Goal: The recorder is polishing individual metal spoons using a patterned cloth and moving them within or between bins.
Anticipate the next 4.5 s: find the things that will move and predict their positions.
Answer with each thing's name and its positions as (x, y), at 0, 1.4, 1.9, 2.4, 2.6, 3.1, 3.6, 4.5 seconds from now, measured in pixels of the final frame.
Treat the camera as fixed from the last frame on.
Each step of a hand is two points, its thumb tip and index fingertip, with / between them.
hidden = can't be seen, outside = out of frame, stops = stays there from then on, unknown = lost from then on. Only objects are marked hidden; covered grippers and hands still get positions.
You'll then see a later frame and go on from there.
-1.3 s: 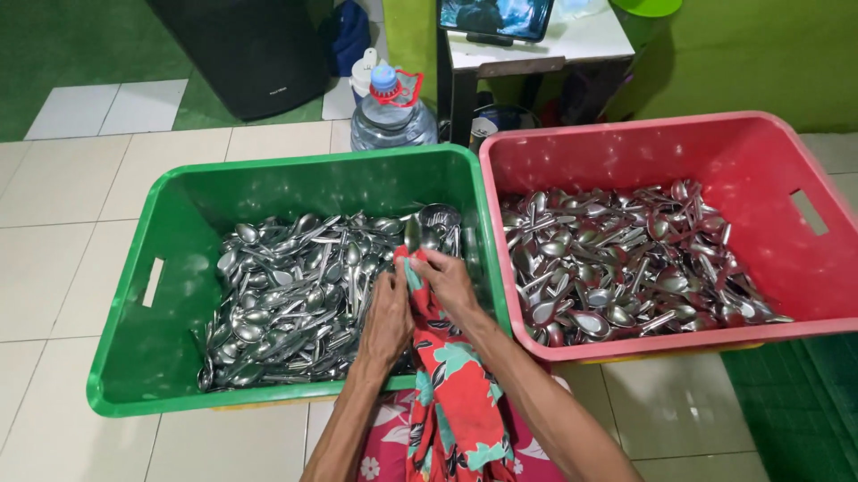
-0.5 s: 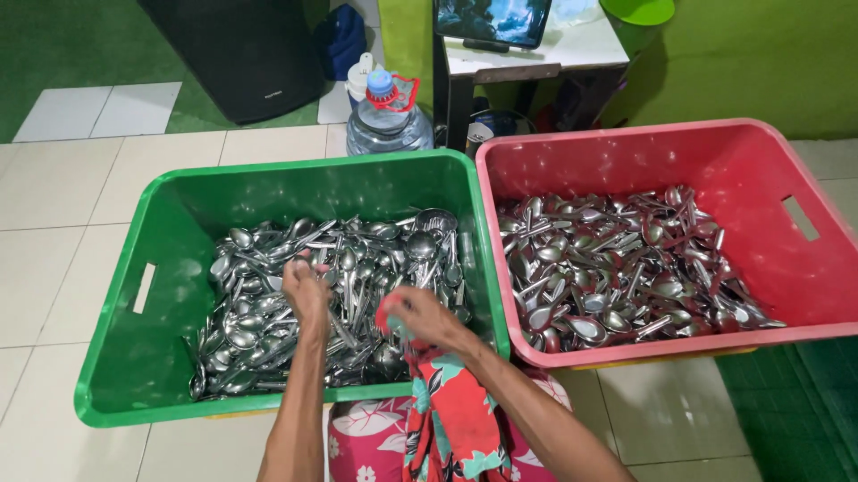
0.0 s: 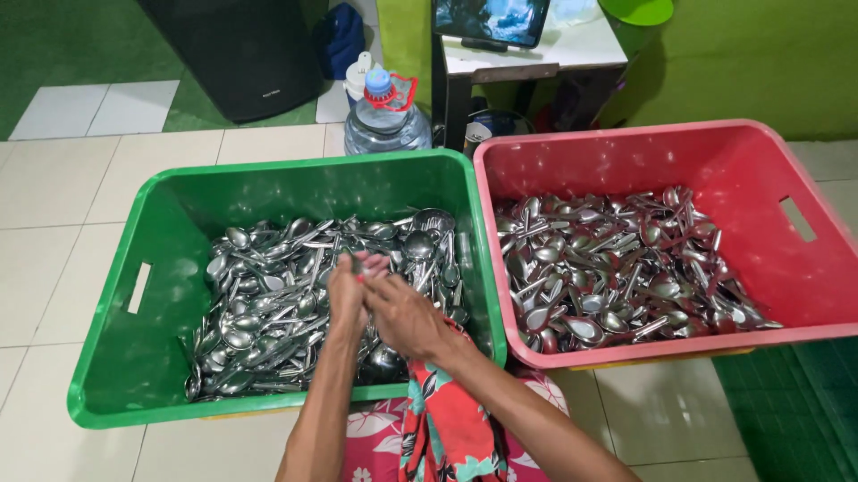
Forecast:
red floral cloth: (449, 415) (446, 396) (447, 394) (448, 391) (449, 384) stops
metal spoon: hidden hidden hidden hidden hidden (379, 263) (398, 277) (398, 277)
left hand: (337, 258)/(364, 254) (377, 314)/(365, 311) (371, 312)/(363, 309) (364, 306)/(358, 308) (364, 308)/(357, 311) (363, 295)/(372, 292) (379, 294)/(390, 299) (384, 292)/(395, 299)
right hand: (380, 304)/(361, 290) (424, 278)/(413, 262) (410, 281)/(427, 285) (417, 278)/(415, 262) (427, 263)/(424, 242) (418, 251)/(415, 237) (418, 243)/(422, 241) (424, 250)/(422, 244)

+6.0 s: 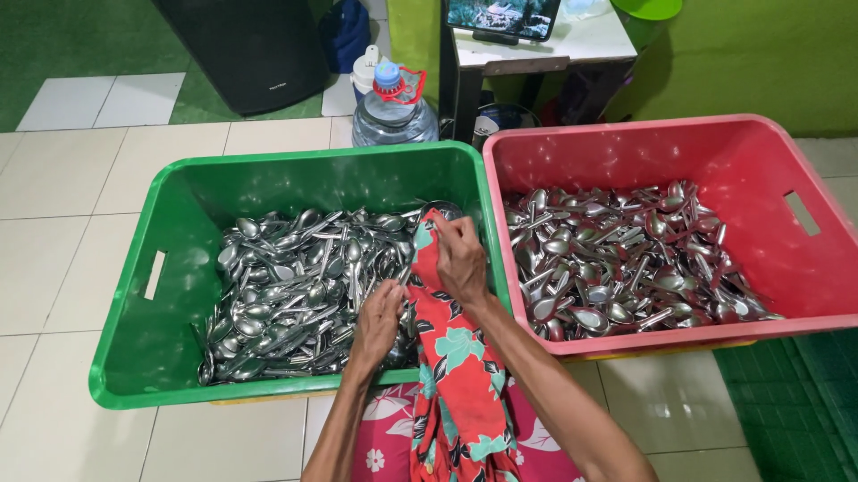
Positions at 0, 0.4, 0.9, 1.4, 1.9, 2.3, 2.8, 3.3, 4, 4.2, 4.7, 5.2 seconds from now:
metal spoon: (406, 269) (413, 274) (413, 275) (407, 270) (402, 250) (403, 269) (393, 264) (398, 271) (407, 251) (400, 247) (409, 245) (417, 243)
left hand: (396, 288)/(411, 301) (399, 290)/(413, 303) (405, 289)/(413, 301) (404, 290)/(406, 296) (386, 281)/(401, 291) (399, 286)/(405, 294) (388, 286)/(393, 285) (386, 284)/(399, 299) (391, 284)/(402, 296) (384, 282)/(400, 293) (389, 286)/(401, 299) (407, 290)/(417, 304)
right hand: (439, 234)/(429, 216) (449, 231)/(442, 215) (460, 227)/(451, 213) (444, 235)/(436, 239) (429, 244)/(407, 253) (431, 240)/(428, 220) (405, 262)/(409, 280) (423, 245)/(419, 229) (400, 264)/(402, 258) (417, 256)/(421, 259) (410, 256)/(416, 252) (418, 264)/(407, 261)

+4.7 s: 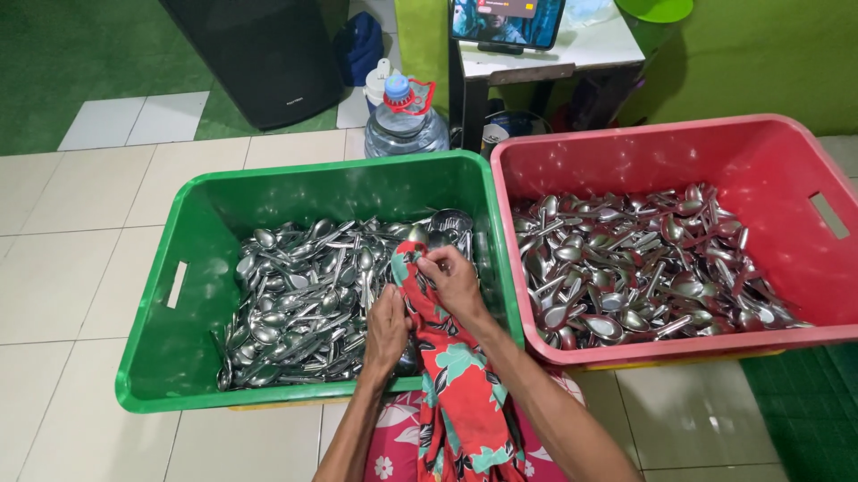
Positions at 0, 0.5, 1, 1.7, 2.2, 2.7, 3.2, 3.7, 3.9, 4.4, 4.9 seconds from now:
metal spoon: (415, 253) (424, 251) (443, 247) (409, 257) (418, 254) (382, 281) (364, 279) hidden hidden hidden hidden
metal spoon: hidden hidden hidden hidden hidden hidden hidden hidden hidden (404, 261) (419, 291)
left hand: (396, 293)/(409, 306) (414, 297)/(424, 312) (426, 319)/(423, 328) (391, 274)/(371, 242) (396, 290)/(403, 291) (373, 252)/(381, 258) (347, 258)/(356, 248) (345, 291)/(359, 274) (343, 287)/(357, 273) (396, 296)/(406, 296) (400, 303)/(414, 305)
right hand: (416, 264)/(423, 260) (426, 272)/(415, 269) (441, 261)/(436, 264) (419, 286)/(416, 283) (422, 273)/(418, 277) (409, 298)/(397, 305) (412, 308)/(394, 301) (408, 303)/(407, 319) (413, 302)/(411, 317) (428, 275)/(425, 241) (448, 246)/(453, 227)

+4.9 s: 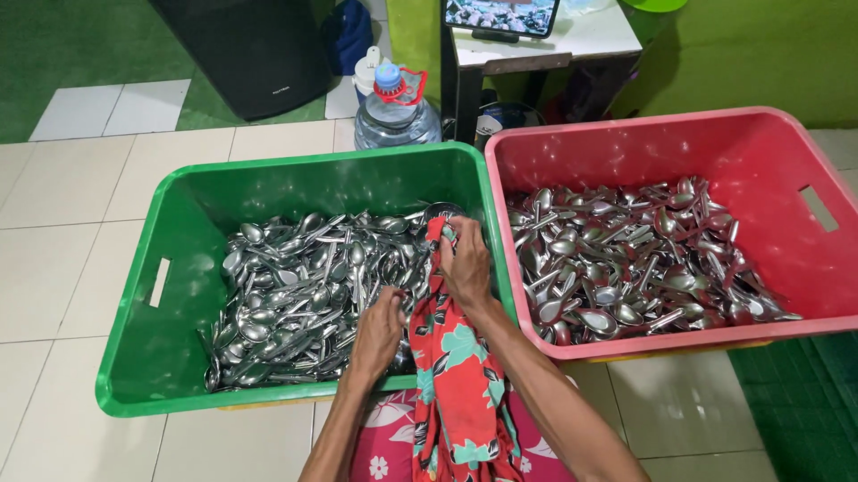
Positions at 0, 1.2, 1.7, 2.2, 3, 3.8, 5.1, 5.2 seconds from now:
red floral cloth: (457, 368) (457, 378) (454, 392) (452, 389) (454, 392) (458, 377) (459, 395) (457, 393)
metal spoon: (413, 285) (406, 285) (375, 287) (352, 292) (328, 280) (403, 292) (379, 259) hidden
left hand: (394, 297)/(408, 299) (403, 294)/(398, 309) (364, 278)/(374, 293) (315, 273)/(335, 291) (347, 281)/(361, 280) (398, 300)/(409, 318) (390, 252)/(386, 244) (388, 277)/(383, 274)
right hand: (443, 239)/(449, 220) (427, 252)/(421, 247) (388, 295)/(384, 282) (387, 302)/(384, 291) (395, 302)/(401, 317) (423, 259)/(429, 256) (423, 275)/(428, 276) (422, 272)/(428, 275)

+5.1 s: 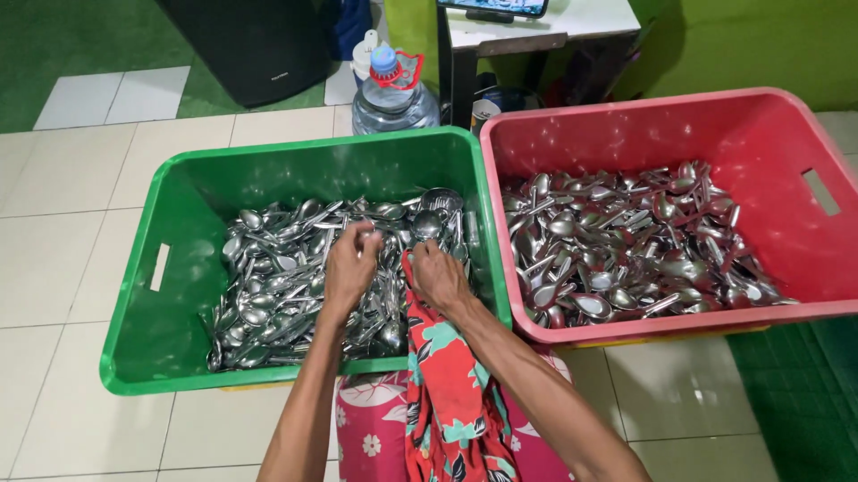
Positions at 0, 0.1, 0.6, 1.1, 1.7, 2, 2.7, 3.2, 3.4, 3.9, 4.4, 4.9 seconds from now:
red floral cloth: (452, 378) (450, 375) (446, 366) (446, 360) (444, 362) (445, 367) (445, 366) (444, 361) (445, 362) (444, 362) (446, 356) (445, 364)
metal spoon: hidden hidden hidden hidden (398, 275) (398, 274) (399, 274) (397, 258) (396, 262) (403, 267) (397, 253) (375, 248)
left hand: (380, 237)/(375, 229) (380, 262)/(375, 259) (378, 278)/(378, 284) (381, 266)/(358, 258) (392, 288)/(402, 293) (393, 288)/(401, 295) (392, 285)/(402, 292) (384, 281)/(391, 287) (379, 279)/(390, 285) (394, 285)/(397, 291) (381, 276)/(388, 284) (369, 272)/(384, 279)
right hand: (415, 260)/(420, 261) (413, 257)/(420, 259) (410, 256)/(418, 259) (415, 247)/(417, 251) (411, 246)/(414, 247) (403, 255)/(404, 255) (409, 246)/(407, 242) (423, 239)/(417, 228) (408, 239)/(401, 235) (422, 239)/(418, 238) (444, 231)/(438, 229) (411, 244)/(405, 239)

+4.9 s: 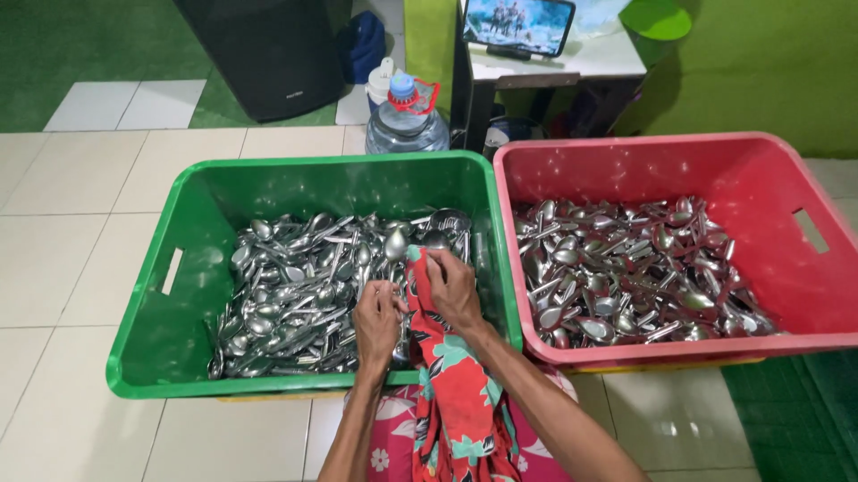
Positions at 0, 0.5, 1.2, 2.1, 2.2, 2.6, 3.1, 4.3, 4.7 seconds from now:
metal spoon: (393, 262) (401, 266) (394, 292) (422, 250) (426, 255) (406, 265) (382, 283) (370, 267) (401, 286)
left hand: (386, 285)/(400, 293) (391, 292)/(397, 299) (380, 293)/(396, 293) (400, 296)/(406, 303) (405, 302)/(408, 315) (389, 301)/(400, 310) (369, 276)/(375, 284) (370, 290)/(386, 287) (396, 297)/(408, 310)
right hand: (428, 261)/(422, 255) (407, 274)/(400, 270) (410, 275)/(407, 269) (420, 269)/(411, 267) (437, 263)/(428, 259) (477, 245)/(467, 239) (399, 303)/(396, 292) (427, 274)/(418, 276) (414, 272)/(414, 274)

